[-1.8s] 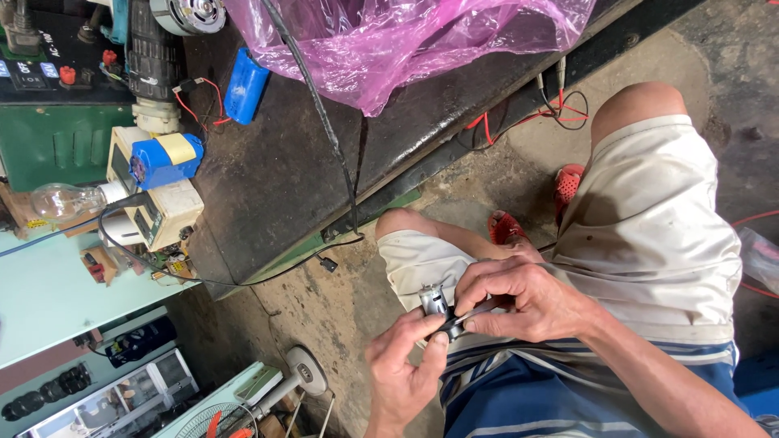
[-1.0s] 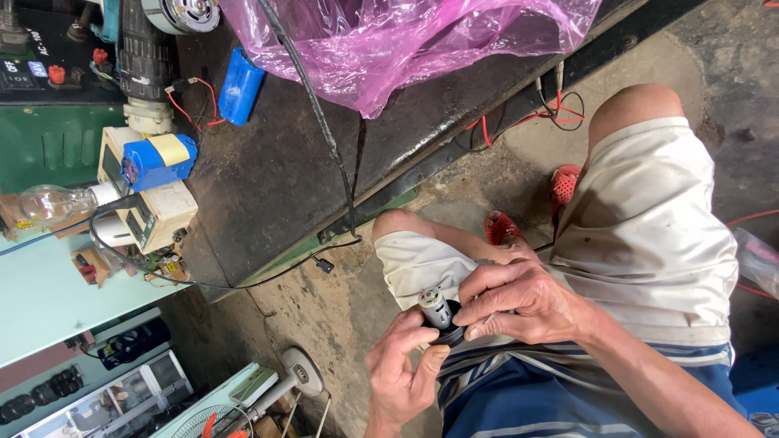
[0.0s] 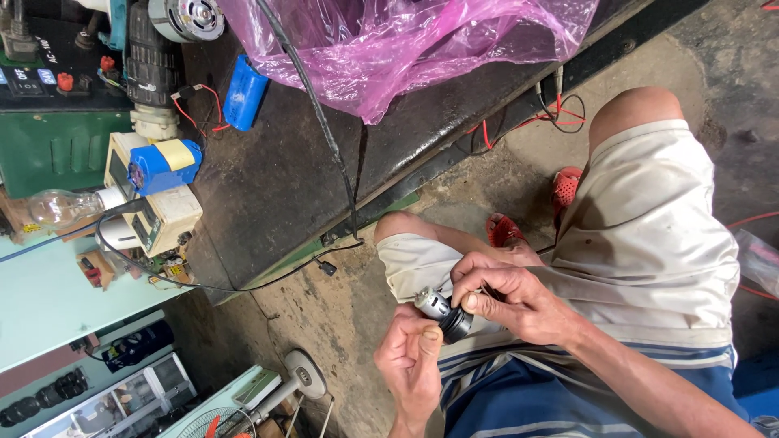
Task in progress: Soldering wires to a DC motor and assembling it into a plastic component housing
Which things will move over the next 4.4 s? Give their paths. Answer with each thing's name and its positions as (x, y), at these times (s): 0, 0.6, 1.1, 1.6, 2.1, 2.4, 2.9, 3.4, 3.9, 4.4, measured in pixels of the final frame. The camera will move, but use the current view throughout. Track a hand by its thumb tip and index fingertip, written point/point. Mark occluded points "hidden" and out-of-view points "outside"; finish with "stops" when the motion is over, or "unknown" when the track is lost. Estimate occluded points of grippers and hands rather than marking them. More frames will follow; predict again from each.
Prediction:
small silver DC motor with white impeller: (438, 308) (447, 309) (469, 318) (466, 316) (455, 336) (439, 332) (387, 313) (352, 309) (312, 319) (288, 335)
round black plastic impeller cover: (459, 325) (473, 298) (493, 295) (492, 308) (507, 299) (522, 288) (401, 236) (273, 160) (290, 167) (290, 167)
thin black rubber ring: hidden hidden hidden hidden hidden hidden hidden hidden (301, 305) (282, 320)
left hand: (435, 333)/(439, 333) (461, 315)/(451, 301) (486, 320)/(473, 308) (480, 326)/(469, 313) (423, 355)/(452, 324) (413, 341)/(437, 308) (373, 327)/(383, 299) (341, 325)/(346, 297) (304, 329)/(305, 305) (283, 349)/(291, 325)
right hand: (468, 302)/(451, 307) (469, 276)/(458, 278) (476, 279)/(481, 292) (486, 275)/(488, 288) (502, 259)/(478, 291) (518, 253)/(492, 275) (359, 221)/(366, 222) (238, 163)/(246, 143) (332, 347)/(318, 301) (353, 363)/(369, 345)

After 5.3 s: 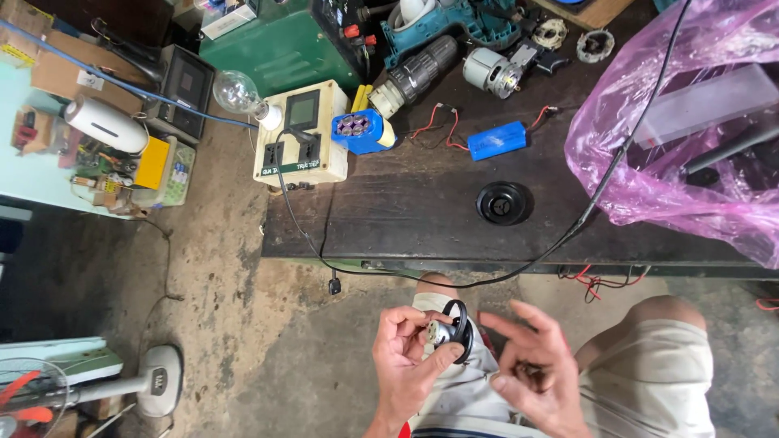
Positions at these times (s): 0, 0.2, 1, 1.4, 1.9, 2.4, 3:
small silver DC motor with white impeller: (447, 335) (430, 322) (451, 340) (445, 335) (431, 339) (423, 318) (482, 299)
thin black rubber ring: (455, 319) (437, 305) (462, 321) (450, 315) (430, 314) (426, 300) (465, 274)
left hand: (458, 345)/(422, 320) (443, 334)/(408, 314) (463, 347)/(437, 338) (456, 346)/(426, 325) (425, 341)/(420, 316) (425, 325)/(410, 300) (465, 282)/(465, 282)
right hand: (491, 379)/(512, 307) (539, 411)/(513, 352) (488, 370)/(494, 316) (497, 384)/(503, 324) (470, 399)/(480, 343) (483, 355)/(491, 338) (472, 315)/(498, 281)

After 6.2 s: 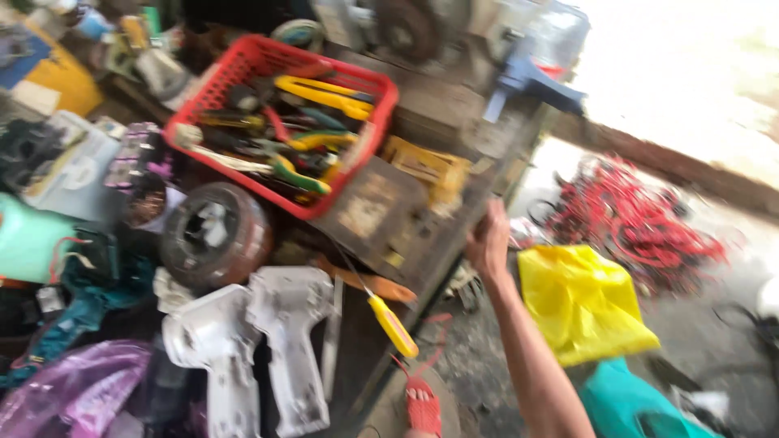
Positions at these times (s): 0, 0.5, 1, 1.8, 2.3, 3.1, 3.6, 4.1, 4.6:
right hand: (476, 219)/(482, 210) (439, 216)/(443, 209) unknown

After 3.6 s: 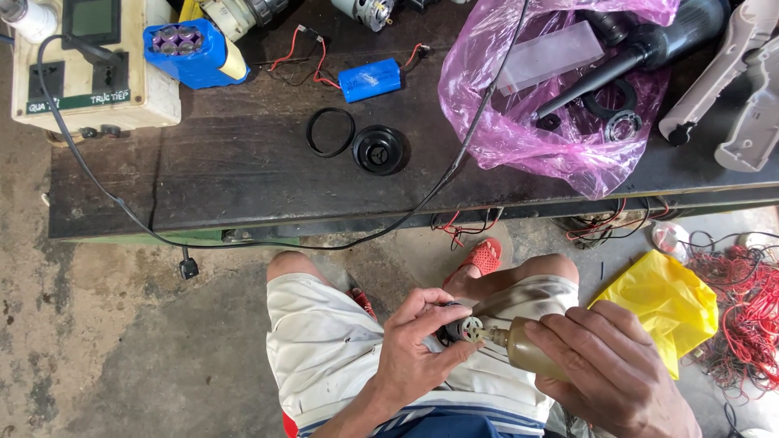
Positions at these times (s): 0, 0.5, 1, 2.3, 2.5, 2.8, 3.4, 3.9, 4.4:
small silver DC motor with white impeller: (464, 328) (463, 328) (461, 328) (460, 325) (460, 326) (450, 322) (343, 314) (310, 320) (399, 305)
squeeze bottle of yellowish oil: (540, 347) (538, 346) (535, 345) (534, 344) (532, 342) (570, 331) (322, 164) (257, 117) (257, 117)
left hand: (480, 343)/(469, 311) (479, 342)/(468, 312) (476, 339)/(467, 311) (476, 339)/(464, 309) (475, 339)/(465, 309) (467, 335)/(457, 306) (361, 324)/(345, 296) (321, 333)/(318, 302) (406, 315)/(403, 288)
right hand: (538, 384)/(535, 329) (532, 381)/(534, 328) (528, 380)/(531, 326) (527, 380)/(532, 325) (526, 380)/(532, 324) (549, 349)/(579, 306) (310, 195)/(337, 142) (322, 208)/(331, 182) (458, 359)/(444, 294)

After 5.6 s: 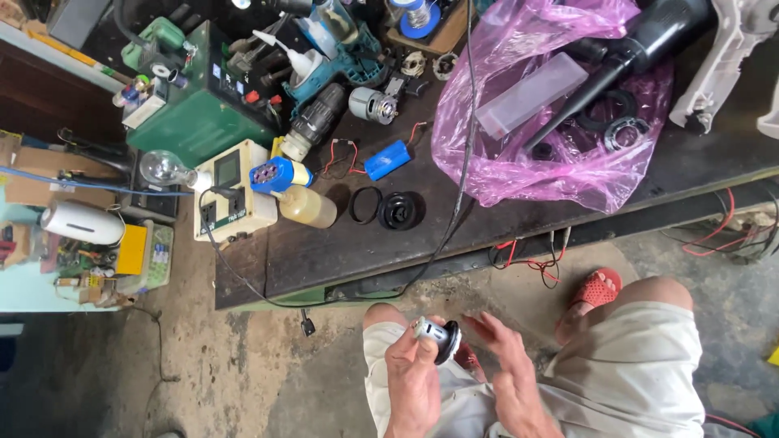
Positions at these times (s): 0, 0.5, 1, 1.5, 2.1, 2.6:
small silver DC motor with white impeller: (436, 336) (425, 327) (431, 345) (429, 351) (429, 371) (429, 372)
left hand: (428, 337)/(439, 321) (421, 333)/(427, 312) (427, 354)/(436, 331) (420, 358)/(440, 344) (419, 367)/(434, 359) (417, 365)/(433, 365)
right hand: (498, 375)/(483, 316) (585, 413)/(512, 357) (553, 382)/(508, 336) (475, 387)/(468, 366) (454, 393)/(440, 368) (455, 394)/(446, 374)

